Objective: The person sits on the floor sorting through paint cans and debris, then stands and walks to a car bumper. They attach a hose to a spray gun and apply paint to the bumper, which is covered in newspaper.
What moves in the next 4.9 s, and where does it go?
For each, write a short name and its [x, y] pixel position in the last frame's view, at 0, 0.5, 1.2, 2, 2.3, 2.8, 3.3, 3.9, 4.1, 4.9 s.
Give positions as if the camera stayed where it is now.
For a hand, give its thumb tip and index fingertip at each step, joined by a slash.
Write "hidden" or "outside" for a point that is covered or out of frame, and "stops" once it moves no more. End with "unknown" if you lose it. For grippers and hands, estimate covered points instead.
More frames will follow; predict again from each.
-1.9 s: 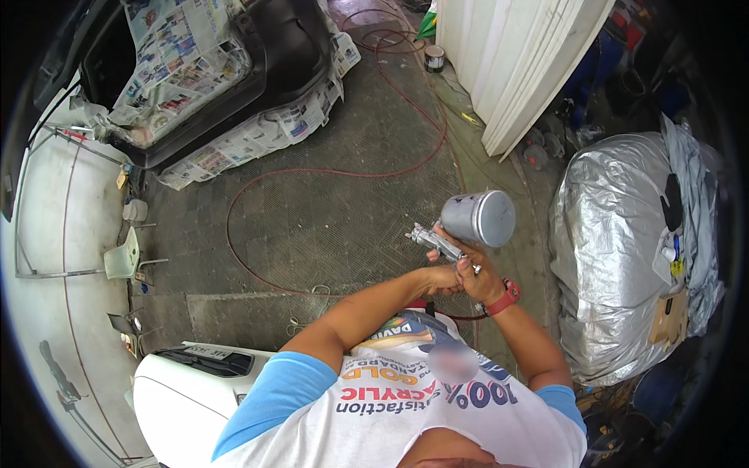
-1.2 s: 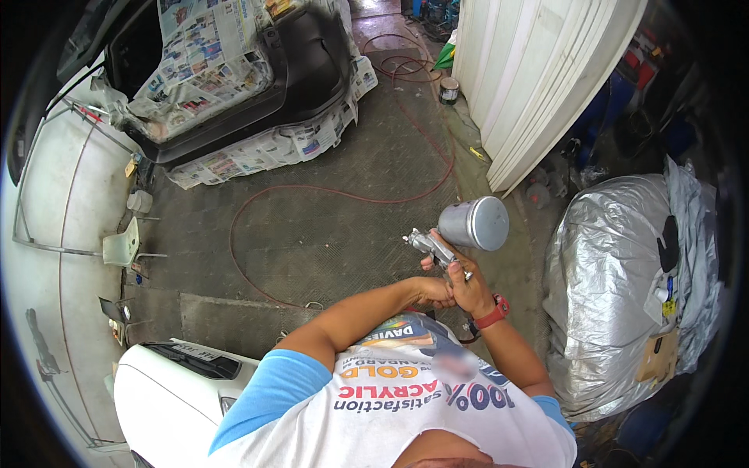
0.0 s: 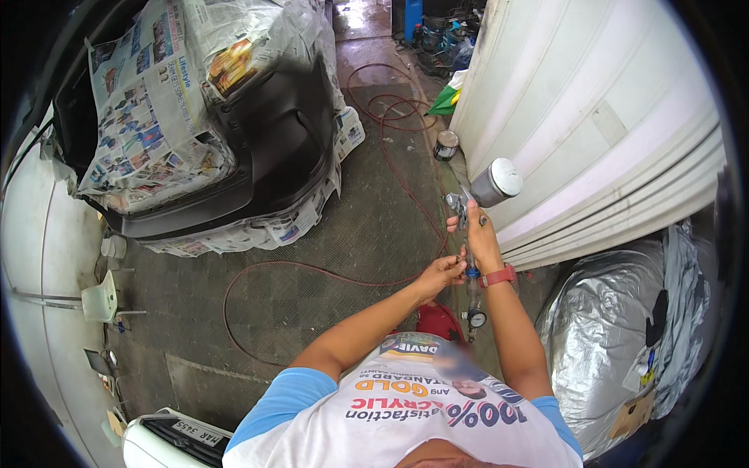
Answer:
silver paint spray gun with cup: [474, 199] [451, 123] [358, 53] [315, 58] [344, 49] [337, 75] [369, 8] [355, 40] [355, 40] [350, 57]
red air hose: [275, 263] [275, 263] [275, 263] [275, 263] [275, 263] [275, 263] [428, 182] [455, 167] [449, 170] [391, 150]
left hand: [465, 263]/[468, 269] [464, 184]/[469, 185] [379, 113]/[384, 110] [351, 102]/[355, 102] [371, 96]/[376, 97] [374, 116]/[379, 116] [421, 215]/[413, 229] [461, 203]/[463, 221] [461, 208]/[463, 225] [381, 81]/[382, 80]
right hand: [472, 201]/[458, 208] [453, 124]/[440, 135] [354, 55]/[346, 74] [315, 56]/[312, 80] [341, 50]/[336, 70] [340, 72]/[334, 92] [373, 2]/[360, 20] [353, 36]/[353, 51] [352, 39]/[351, 53] [354, 58]/[353, 72]

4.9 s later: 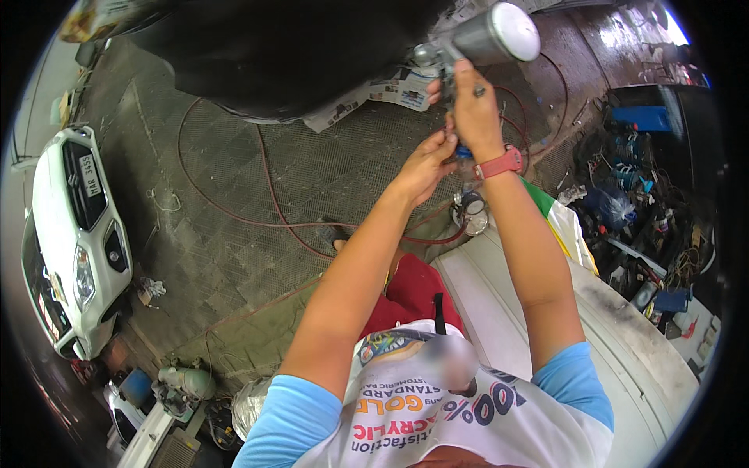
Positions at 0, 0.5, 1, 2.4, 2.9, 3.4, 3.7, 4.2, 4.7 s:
silver paint spray gun with cup: [462, 49] [411, 89] [466, 70] [356, 149] [409, 119] [424, 104] [437, 101] [459, 81] [391, 106]
red air hose: [316, 225] [316, 225] [353, 230] [332, 299] [348, 263] [358, 278] [345, 296] [368, 288] [358, 312]
left hand: [453, 135]/[464, 131] [407, 171]/[414, 160] [420, 241]/[418, 256] [321, 303]/[304, 308] [347, 263]/[333, 265] [348, 271]/[335, 272] [333, 293]/[320, 294] [350, 287]/[338, 285] [326, 314]/[314, 312]
right hand: [458, 61]/[435, 71] [394, 114]/[390, 87] [469, 72]/[439, 85] [343, 168]/[344, 158] [388, 130]/[394, 123] [410, 117]/[408, 106] [422, 117]/[413, 105] [448, 93]/[441, 80] [383, 132]/[369, 116]

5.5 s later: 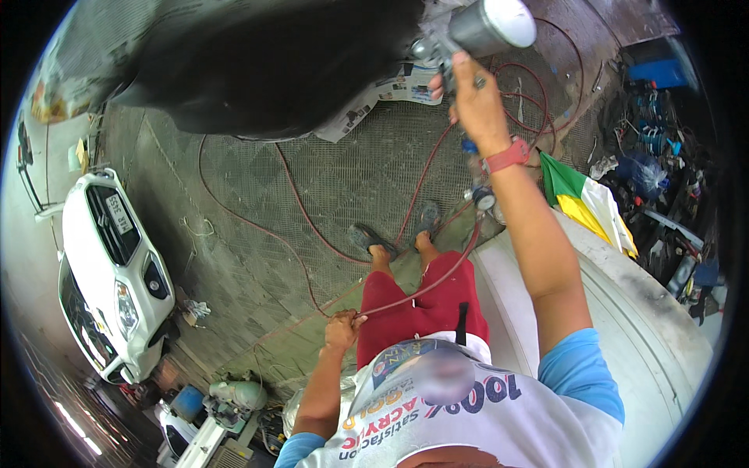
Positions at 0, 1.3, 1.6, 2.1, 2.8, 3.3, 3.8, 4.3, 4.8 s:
silver paint spray gun with cup: [460, 37] [450, 2] [274, 87] outside [141, 174] [163, 171] [198, 182] [193, 203] [190, 199]
red air hose: [410, 297] [405, 301] [390, 314] [352, 312] [263, 312] [228, 284] [225, 270] [205, 222] [221, 244]
left hand: [366, 317]/[355, 318] [355, 326]/[342, 328] [339, 342]/[328, 348] [309, 337]/[301, 338] [218, 332]/[219, 338] [176, 286]/[181, 298] [179, 266]/[181, 274] [160, 252]/[163, 264] [175, 259]/[176, 270]
right hand: [454, 54]/[435, 61] [444, 8]/[419, 33] [270, 108]/[267, 107] outside/[317, 15] [90, 157]/[126, 143] [148, 186]/[179, 160] [188, 189]/[211, 175] [181, 199]/[197, 172] [176, 184]/[201, 171]

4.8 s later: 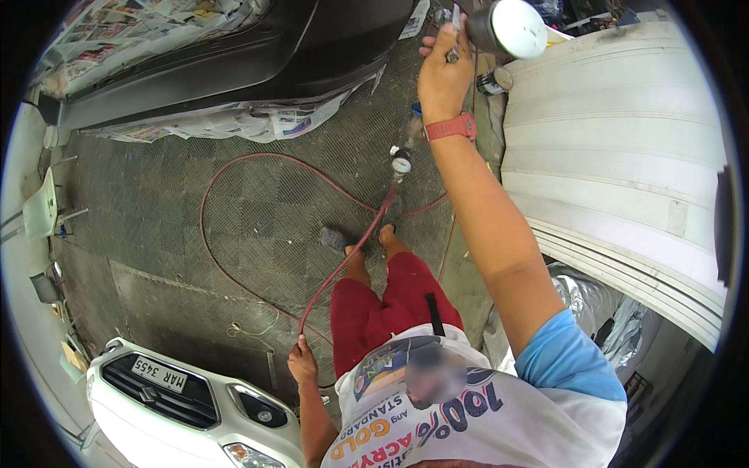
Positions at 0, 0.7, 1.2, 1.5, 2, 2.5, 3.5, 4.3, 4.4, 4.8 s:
silver paint spray gun with cup: [477, 28] [432, 18] [433, 31] [466, 45] outside [496, 12] [464, 46] [469, 56] [471, 54] [389, 98]
red air hose: [342, 264] [308, 246] [308, 256] [303, 256] [330, 252] [355, 272] [361, 281] [396, 269] [398, 267] [387, 281]
left hand: [300, 336]/[306, 352] [290, 331]/[303, 349] [286, 335]/[296, 354] [274, 340]/[287, 359] [292, 330]/[297, 348] [312, 339]/[318, 357] [317, 337]/[320, 352] [359, 320]/[355, 334] [361, 318]/[357, 332] [370, 338]/[371, 351]
right hand: [440, 28]/[449, 19] [392, 13]/[420, 6] [402, 31]/[418, 24] [438, 36]/[443, 35] outside [474, 10]/[453, 19] [452, 56]/[430, 68] [464, 63]/[442, 71] [464, 63]/[444, 70] [378, 116]/[371, 96]

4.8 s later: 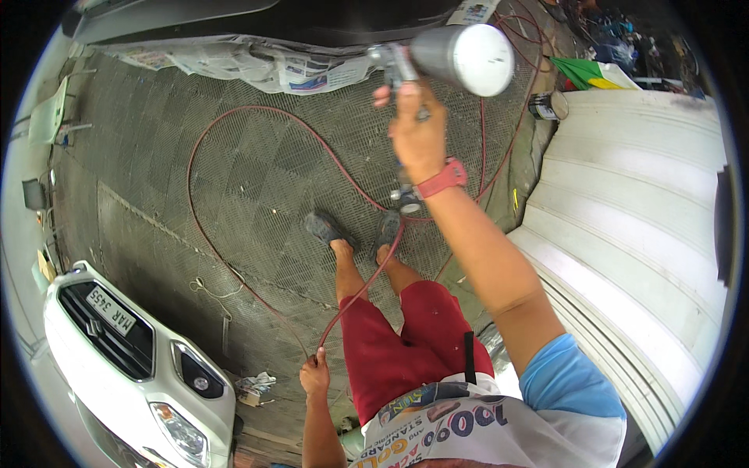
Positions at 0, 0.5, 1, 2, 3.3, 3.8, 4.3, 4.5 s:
silver paint spray gun with cup: [428, 61] [428, 59] [524, 53] [422, 86] [522, 28] [527, 59] [525, 24] [512, 34]
red air hose: [363, 289] [386, 290] [387, 228] [345, 193] [395, 172] [341, 203] [329, 182] [332, 189]
left hand: [322, 348]/[320, 360] [343, 343]/[335, 354] [333, 246]/[314, 253] [305, 203]/[290, 212] [349, 187]/[330, 196] [254, 224]/[253, 230] [230, 251]/[232, 260] [244, 242]/[243, 253]
right hand: [404, 80]/[404, 53] [414, 73]/[396, 79] [525, 53]/[504, 54] [407, 100]/[406, 77] [530, 31]/[510, 25] [532, 58]/[504, 48] [626, 13]/outside outside

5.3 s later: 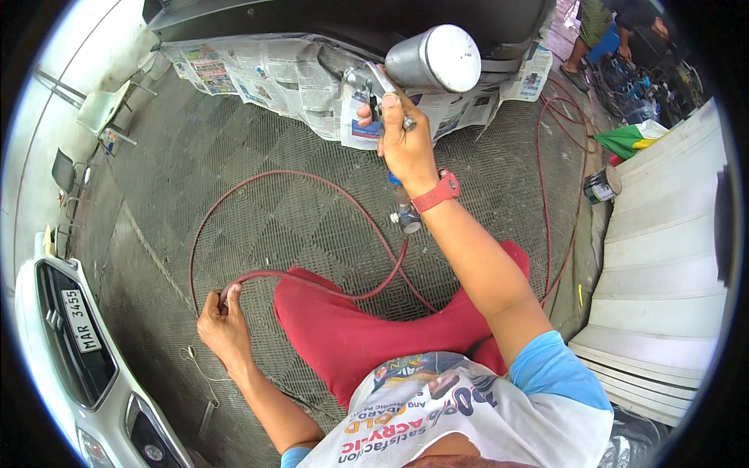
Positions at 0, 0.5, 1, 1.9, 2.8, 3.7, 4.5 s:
silver paint spray gun with cup: [400, 73] [449, 116] [221, 48] outside outside hidden hidden
red air hose: [328, 290] [283, 317] [223, 339] [184, 367] [158, 317] [149, 144] [104, 146]
left hand: [235, 285]/[225, 309] [195, 342]/[194, 366] [154, 395]/[171, 417] [110, 371]/[126, 392] [97, 260]/[107, 285] [89, 131]/[90, 155] [88, 123]/[91, 138]
right hand: [393, 97]/[381, 81] [423, 124]/[424, 113] [199, 68]/[218, 55] [248, 10]/[253, 42] outside unknown

